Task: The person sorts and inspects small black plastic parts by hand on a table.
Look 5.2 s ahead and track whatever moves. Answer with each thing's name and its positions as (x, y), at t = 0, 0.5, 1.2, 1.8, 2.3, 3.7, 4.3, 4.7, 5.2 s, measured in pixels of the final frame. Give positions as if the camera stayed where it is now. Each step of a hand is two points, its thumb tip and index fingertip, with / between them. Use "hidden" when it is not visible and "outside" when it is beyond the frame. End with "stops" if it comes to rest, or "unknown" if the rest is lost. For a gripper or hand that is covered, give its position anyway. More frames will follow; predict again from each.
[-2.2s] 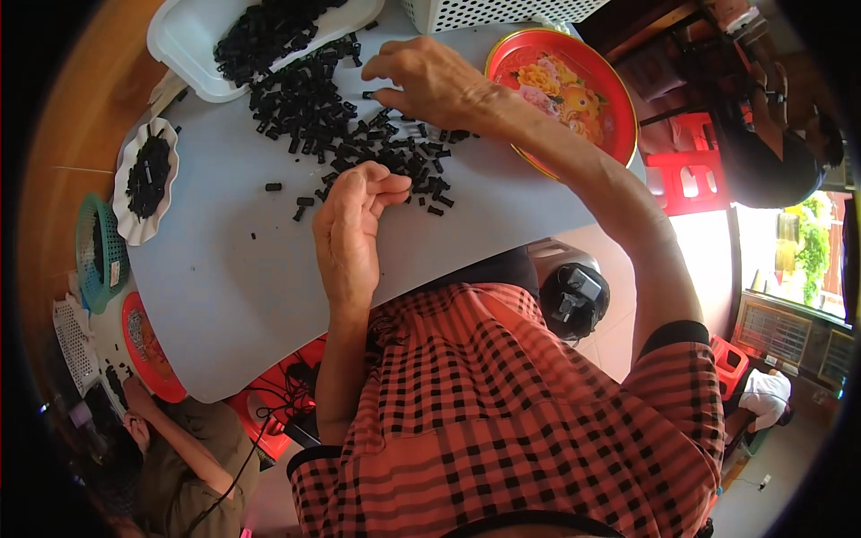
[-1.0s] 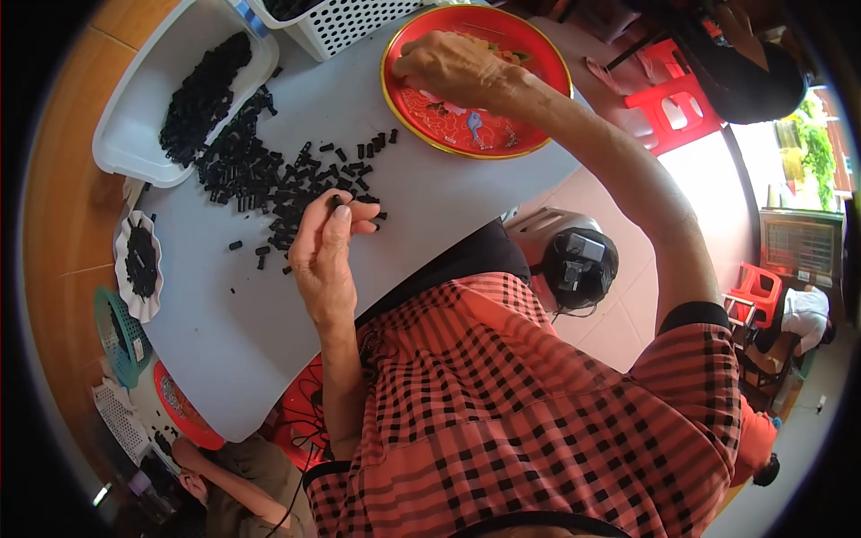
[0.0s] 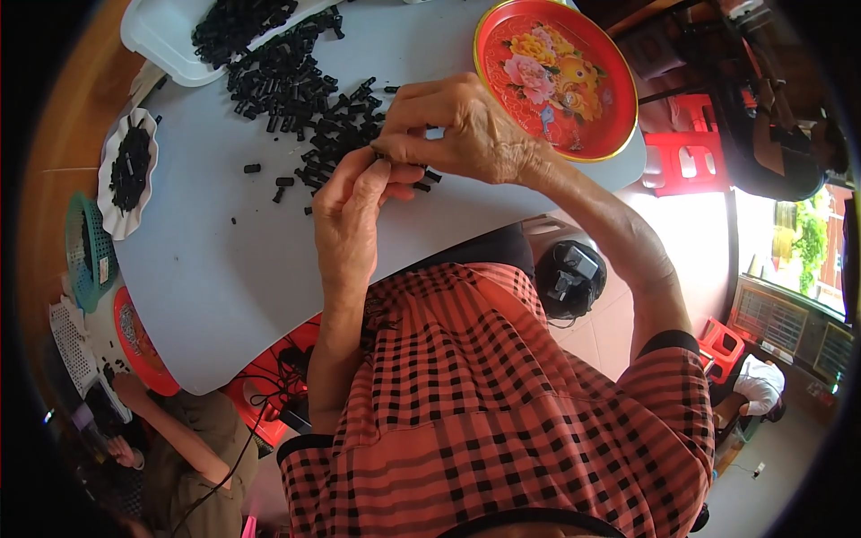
small black plastic tube: (377, 155) (372, 157) (370, 149) (383, 151) (376, 147) (370, 151) (381, 125) hidden hidden
tiny black plastic insert: hidden (373, 80) (351, 102) (378, 140) (375, 138) hidden hidden hidden hidden
left hand: (377, 158)/(395, 147) (369, 163)/(386, 152) (371, 157)/(391, 150) (378, 157)/(403, 160) (374, 155)/(397, 149) (368, 161)/(387, 150) (359, 132)/(400, 125) (323, 164)/(359, 155) (347, 163)/(356, 151)
right hand: (392, 139)/(392, 135) (383, 80)/(375, 74) (375, 99)/(362, 94) (385, 136)/(372, 132) (387, 144)/(379, 135) (375, 189)/(356, 134) (399, 129)/(389, 94) outside (368, 117)/(373, 104)

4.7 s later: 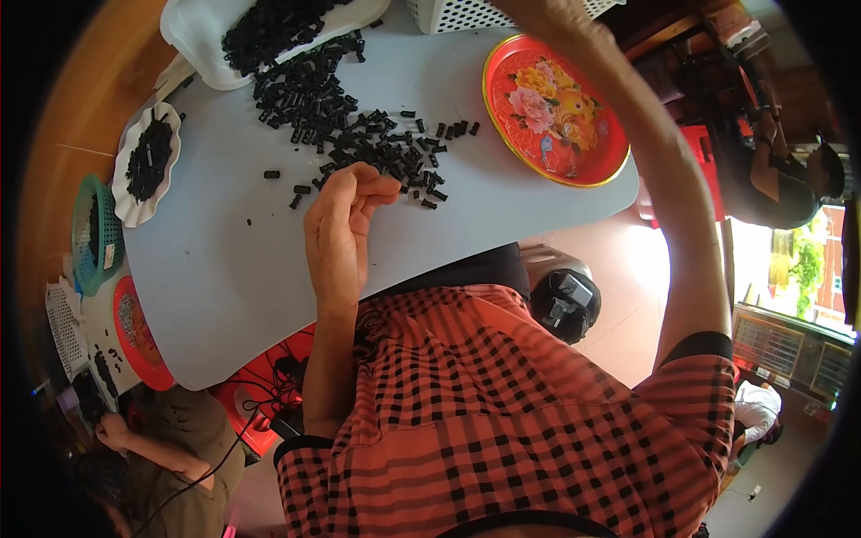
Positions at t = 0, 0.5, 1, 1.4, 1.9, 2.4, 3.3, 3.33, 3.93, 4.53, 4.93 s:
small black plastic tube: hidden hidden (366, 157) (396, 174) (412, 178) (435, 181) (388, 174) (390, 175) (394, 174) (378, 170) (382, 170)
left hand: (342, 175)/(374, 170) (364, 175)/(372, 166) (370, 173)/(363, 150) (394, 178)/(404, 166) (409, 182)/(418, 170) (436, 192)/(442, 177) (392, 178)/(388, 163) (397, 180)/(394, 164) (395, 181)/(396, 166) (380, 176)/(389, 164) (382, 177)/(392, 167)
right hand: outside (384, 136)/(389, 124) (389, 166)/(389, 162) (546, 102)/(546, 93) (535, 110)/(536, 107) (516, 133)/(506, 122) (415, 165)/(409, 154) (418, 159)/(412, 149) (417, 170)/(405, 161) (417, 107)/(419, 104) (420, 118)/(414, 111)

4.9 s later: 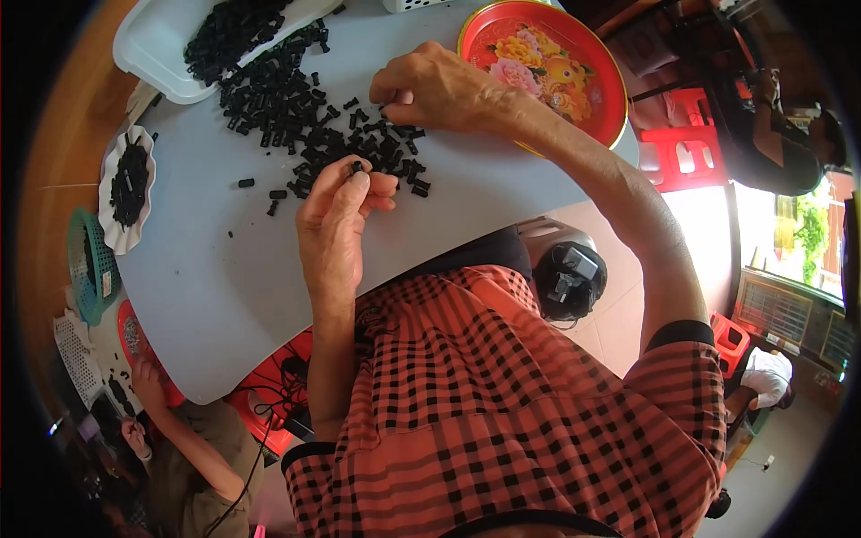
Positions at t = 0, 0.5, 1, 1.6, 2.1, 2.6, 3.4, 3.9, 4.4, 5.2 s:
small black plastic tube: (357, 167) (352, 168) (346, 168) (357, 177) (358, 178) (348, 162) (363, 127) (374, 104) hidden hidden
small black plastic tube: (246, 183) (246, 183) (246, 183) (246, 183) (246, 183) (246, 183) (246, 183) (246, 183) (271, 173) (320, 157)
left hand: (356, 175)/(367, 162) (351, 177)/(364, 162) (342, 177)/(361, 161) (351, 186)/(366, 172) (354, 185)/(369, 177) (348, 172)/(364, 163) (350, 161)/(376, 145) (317, 169)/(344, 154) (247, 189)/(246, 165) (324, 166)/(315, 148)
right hand: (393, 105)/(386, 99) (389, 125)/(377, 115) (357, 157)/(344, 157) (363, 162)/(351, 157) (366, 166)/(357, 166) (367, 184)/(344, 141) (377, 175)/(363, 137) (380, 114)/(362, 77) (362, 17)/outside (347, 158)/(332, 138)

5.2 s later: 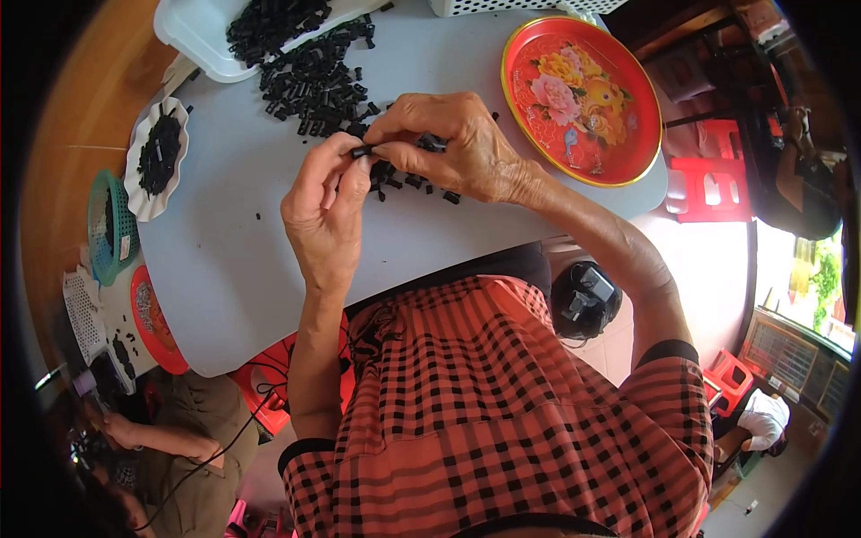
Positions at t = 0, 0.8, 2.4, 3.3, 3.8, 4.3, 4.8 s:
small black plastic tube: (361, 151) (410, 150) (385, 157) (386, 158) (407, 157) (405, 155) (408, 167)
left hand: (364, 159)/(357, 141) (416, 157)/(410, 138) (387, 163)/(401, 149) (387, 165)/(403, 151) (409, 168)/(409, 151) (404, 163)/(413, 150) (399, 174)/(420, 170)
right hand: (388, 155)/(375, 134) (540, 109)/(538, 98) (399, 113)/(389, 107) (415, 154)/(407, 149) (412, 141)/(401, 139) (414, 140)/(401, 136) (414, 155)/(402, 152)

